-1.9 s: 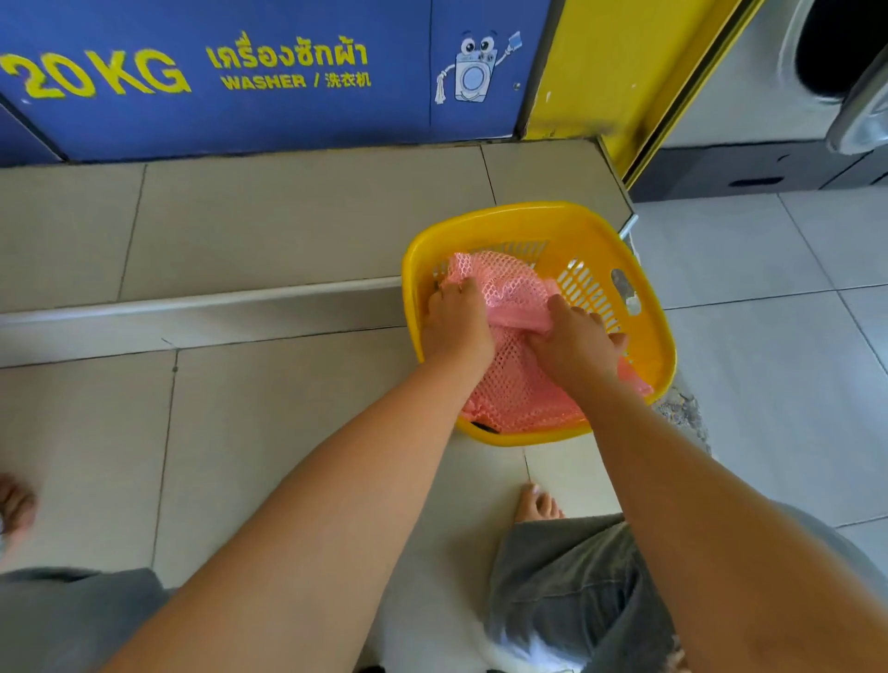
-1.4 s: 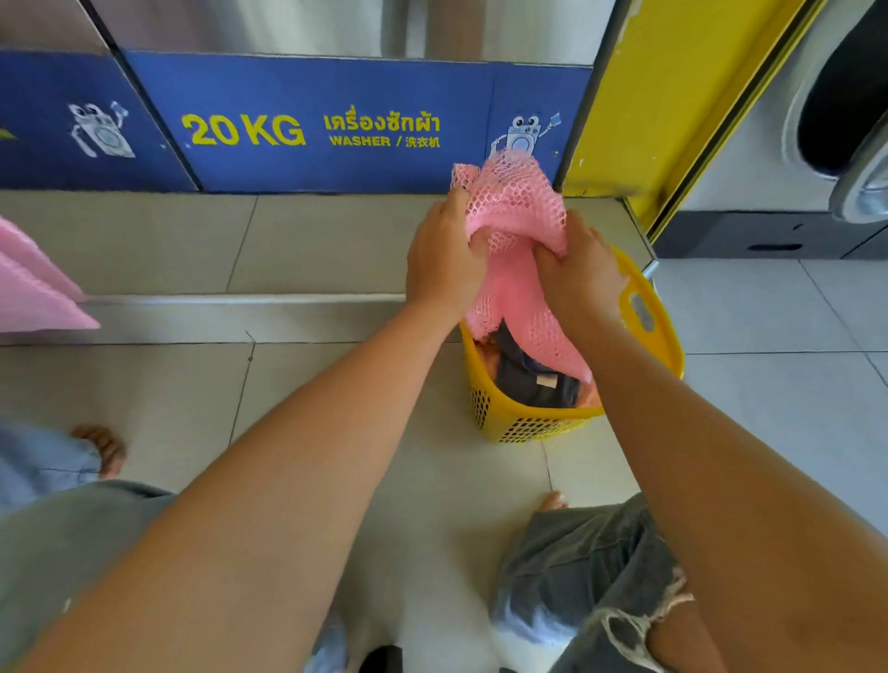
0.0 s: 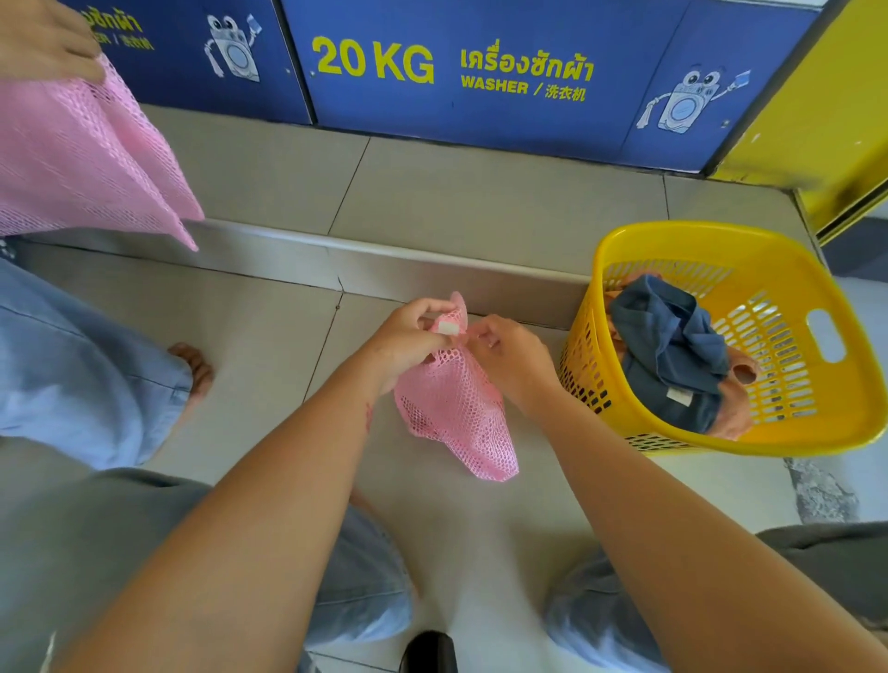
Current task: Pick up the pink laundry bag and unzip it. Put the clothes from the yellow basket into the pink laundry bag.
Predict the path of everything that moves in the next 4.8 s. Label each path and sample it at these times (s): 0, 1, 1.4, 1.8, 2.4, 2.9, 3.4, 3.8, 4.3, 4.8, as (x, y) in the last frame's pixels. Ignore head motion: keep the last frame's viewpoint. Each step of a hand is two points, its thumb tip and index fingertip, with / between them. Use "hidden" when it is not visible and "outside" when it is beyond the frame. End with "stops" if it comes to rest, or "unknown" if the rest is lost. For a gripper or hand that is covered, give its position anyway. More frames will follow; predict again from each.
pink mesh laundry bag: (455, 395) (434, 371) (456, 385) (436, 366) (436, 364) (426, 361) (431, 393) (431, 415) (448, 387) (460, 376)
left hand: (461, 339)/(459, 310) (382, 342)/(380, 306) (448, 327)/(442, 328) (365, 341)/(365, 337) (429, 327)/(423, 331) (393, 317)/(380, 335) (458, 339)/(466, 328) (436, 368)/(391, 369) (409, 320)/(411, 332) (462, 318)/(470, 281)
right hand: (467, 334)/(466, 336) (486, 320)/(477, 325) (479, 319)/(469, 323) (513, 305)/(509, 316) (491, 309)/(489, 316) (517, 299)/(518, 300) (462, 322)/(451, 342) (496, 346)/(485, 348) (547, 325)/(536, 308) (565, 323)/(574, 295)

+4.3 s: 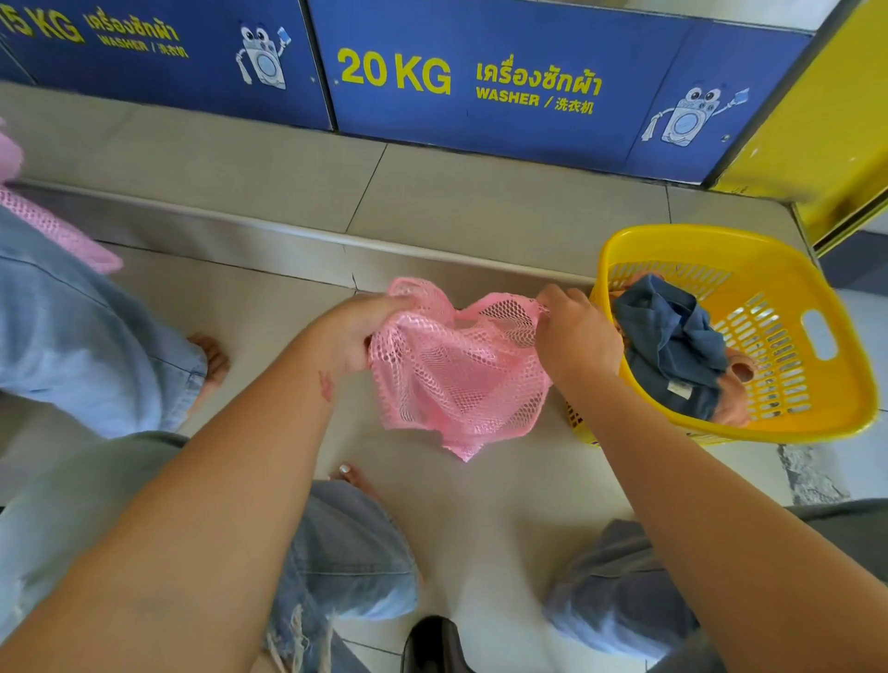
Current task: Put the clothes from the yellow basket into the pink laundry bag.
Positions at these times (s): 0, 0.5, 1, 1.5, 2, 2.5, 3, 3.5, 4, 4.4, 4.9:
pink mesh laundry bag: (461, 372) (473, 358) (550, 313) (511, 365) (505, 358) (514, 354) (498, 351) (493, 354) (497, 351) (465, 346) (475, 350)
dark slate-blue garment: (669, 344) (669, 344) (646, 335) (644, 336) (655, 312) (581, 231) (638, 359) (575, 340) (640, 287) (595, 343) (599, 347)
left hand: (426, 308)/(426, 320) (477, 304)/(484, 272) (556, 248)/(570, 203) (491, 297)/(508, 295) (518, 255)/(514, 245) (539, 231)/(537, 239) (533, 217)/(522, 224) (523, 224)/(512, 234) (513, 223)/(521, 233) (505, 214)/(501, 230) (500, 229)/(492, 239)
right hand: (555, 316)/(545, 300) (572, 314)/(580, 289) (646, 320)/(691, 287) (655, 354)/(668, 323) (684, 291)/(690, 277) (596, 243)/(599, 224) (550, 306)/(548, 297) (588, 314)/(611, 338) (663, 189)/(689, 213) (517, 323)/(506, 299) (579, 351)/(596, 324)

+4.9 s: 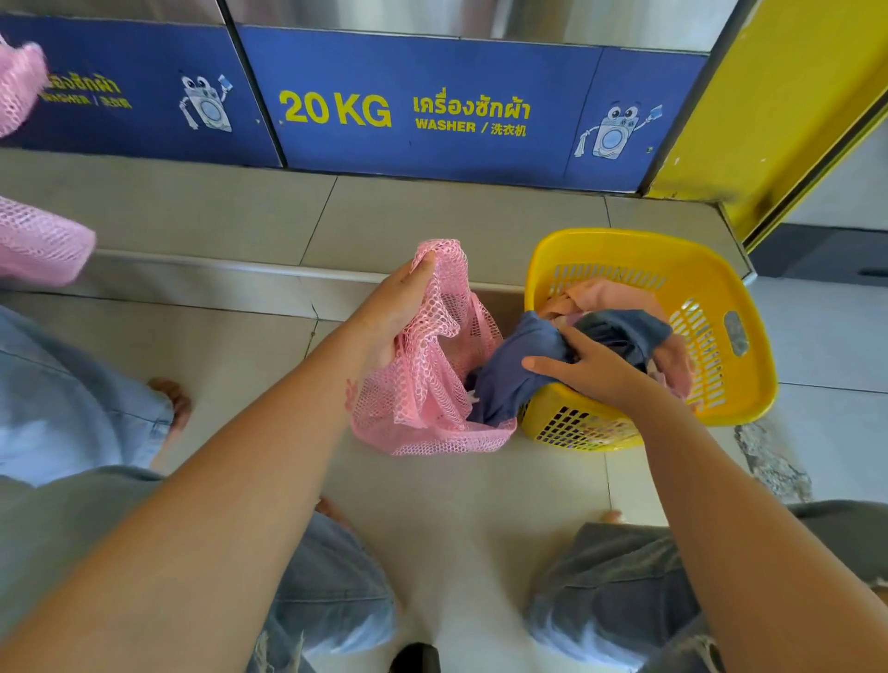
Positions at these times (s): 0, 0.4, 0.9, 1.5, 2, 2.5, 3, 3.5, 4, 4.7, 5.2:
pink mesh laundry bag: (425, 368) (440, 362) (402, 381) (423, 370) (365, 396) (350, 406) (353, 409) (359, 395) (395, 360) (452, 369) (467, 368)
dark slate-blue garment: (548, 354) (536, 327) (494, 367) (507, 345) (409, 364) (390, 415) (378, 412) (387, 398) (406, 358) (454, 380) (473, 378)
purple and white striped garment: (660, 380) (660, 380) (660, 380) (660, 380) (660, 380) (660, 380) (660, 380) (660, 380) (660, 380) (660, 380) (600, 317)
left hand: (433, 251)/(432, 260) (463, 240)/(467, 256) (404, 267)/(412, 279) (438, 247)/(440, 256) (361, 270)/(380, 285) (318, 303)/(320, 313) (325, 318)/(324, 331) (332, 311)/(333, 318) (321, 238)/(334, 246) (416, 258)/(412, 261) (443, 256)/(437, 260)
right hand: (522, 359)/(541, 332) (536, 267)/(558, 275) (463, 329)/(467, 301) (523, 310)/(545, 295) (387, 331)/(397, 314) (417, 449)/(403, 427) (428, 417)/(444, 417) (445, 358)/(447, 359) (505, 299)/(507, 290) (568, 334)/(615, 304) (604, 346)/(608, 332)

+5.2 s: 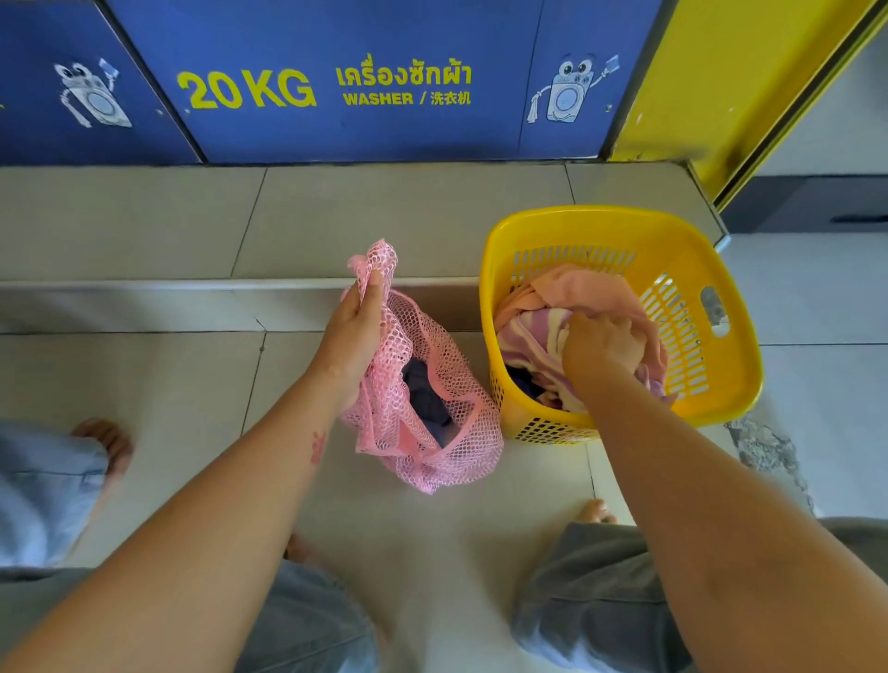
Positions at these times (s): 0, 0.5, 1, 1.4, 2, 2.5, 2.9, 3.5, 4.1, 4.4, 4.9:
pink mesh laundry bag: (419, 389) (391, 401) (374, 425) (351, 416) (345, 416) (325, 427) (333, 380) (380, 407) (422, 393) (418, 395) (387, 407)
dark slate-blue garment: (427, 400) (400, 410) (389, 416) (363, 394) (365, 396) (382, 443) (381, 362) hidden hidden hidden hidden
purple and white striped garment: (548, 354) (543, 316) (376, 333) (458, 391) (410, 418) (357, 372) (440, 379) (413, 420) (447, 400) (442, 398) (426, 420)
peach garment: (590, 296) (590, 296) (590, 296) (590, 296) (590, 296) (590, 296) (590, 296) (590, 296) (564, 332) (556, 335) (544, 271)
left hand: (373, 265)/(373, 266) (316, 271)/(325, 270) (286, 263)/(322, 277) (287, 264)/(308, 270) (288, 281)/(299, 282) (314, 292)/(334, 287) (272, 257)/(294, 254) (330, 274)/(332, 266) (395, 267)/(385, 267) (379, 270)/(376, 269) (318, 270)/(323, 266)
right hand: (574, 340)/(577, 322) (582, 222)/(581, 217) (388, 235)/(397, 241) (385, 349)/(363, 324) (402, 448)/(417, 362) (349, 350)/(345, 331) (396, 430)/(400, 400) (447, 309)/(462, 250) (583, 324)/(621, 277) (576, 318)/(582, 293) (565, 206)/(562, 193)

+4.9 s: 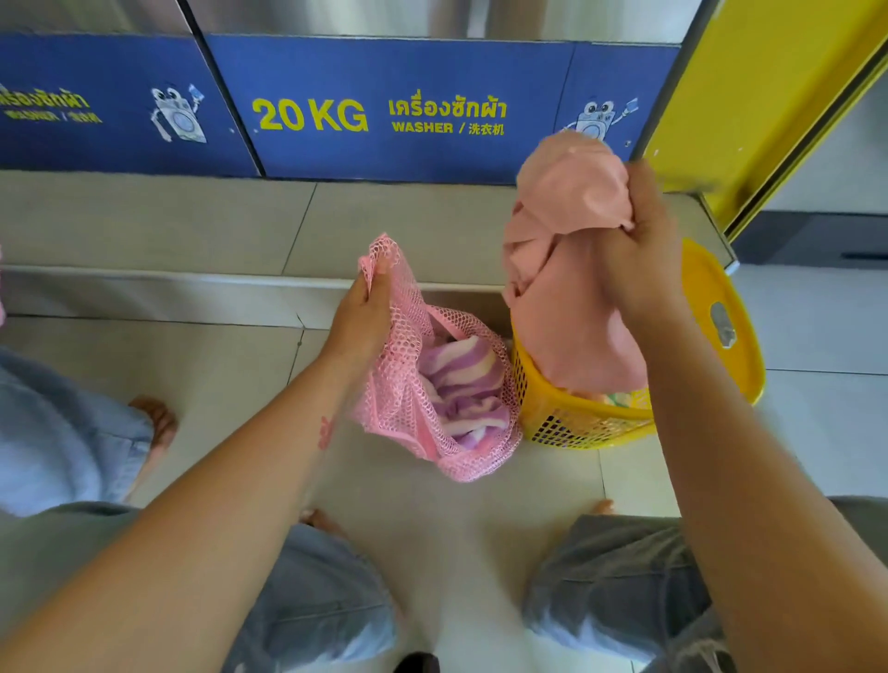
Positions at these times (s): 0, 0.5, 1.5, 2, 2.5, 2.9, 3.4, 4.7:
pink mesh laundry bag: (427, 382) (398, 381) (399, 389) (395, 389) (398, 388) (367, 393) (376, 373) (396, 387)
purple and white striped garment: (465, 389) hidden hidden hidden hidden hidden (455, 356) (453, 374)
peach garment: (572, 264) (513, 368) (498, 355) (490, 349) (464, 367) (406, 386) (416, 373) (407, 366)
left hand: (382, 259)/(380, 259) (371, 255)/(375, 262) (378, 258)/(381, 256) (391, 259)/(392, 251) (374, 262)/(373, 254) (344, 275)/(354, 269) (341, 276)/(343, 267) (356, 289)/(355, 280)
right hand: (591, 213)/(589, 203) (441, 346)/(437, 326) (507, 305)/(510, 292) (435, 370)/(441, 317) (488, 320)/(488, 313) (367, 345)/(366, 330) (402, 386)/(399, 371) (408, 422)/(406, 387)

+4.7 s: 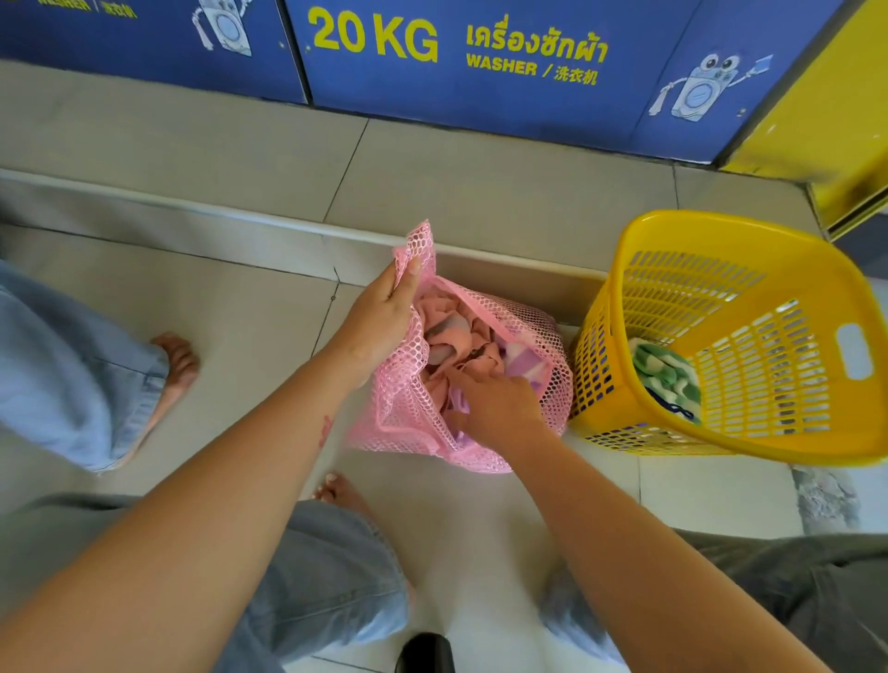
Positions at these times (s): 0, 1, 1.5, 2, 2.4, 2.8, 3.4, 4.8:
pink mesh laundry bag: (451, 375) (520, 373) (511, 379) (485, 385) (433, 400) (434, 386) (429, 377) (496, 386)
purple and white striped garment: (519, 369) (538, 390) (536, 398) (532, 414) (525, 413) (519, 413) (508, 413) (544, 416)
peach garment: (458, 347) (528, 361) (518, 359) (488, 361) hidden hidden hidden (501, 348)
royal blue garment: (672, 407) (617, 370) (643, 361) (757, 284) (492, 317) (492, 342) (460, 358) (496, 399)
left hand: (421, 257)/(417, 245) (535, 253)/(514, 242) (513, 243)/(497, 234) (448, 228)/(443, 230) (410, 221)/(437, 234) (419, 232)/(423, 234) (431, 239)/(436, 232) (475, 249)/(478, 238)
right hand: (452, 407)/(451, 367) (641, 420)/(655, 408) (650, 310)/(641, 311) (747, 88)/(762, 95) (506, 213)/(499, 218) (437, 393)/(432, 364) (509, 340)/(516, 312) (573, 313)/(587, 269)

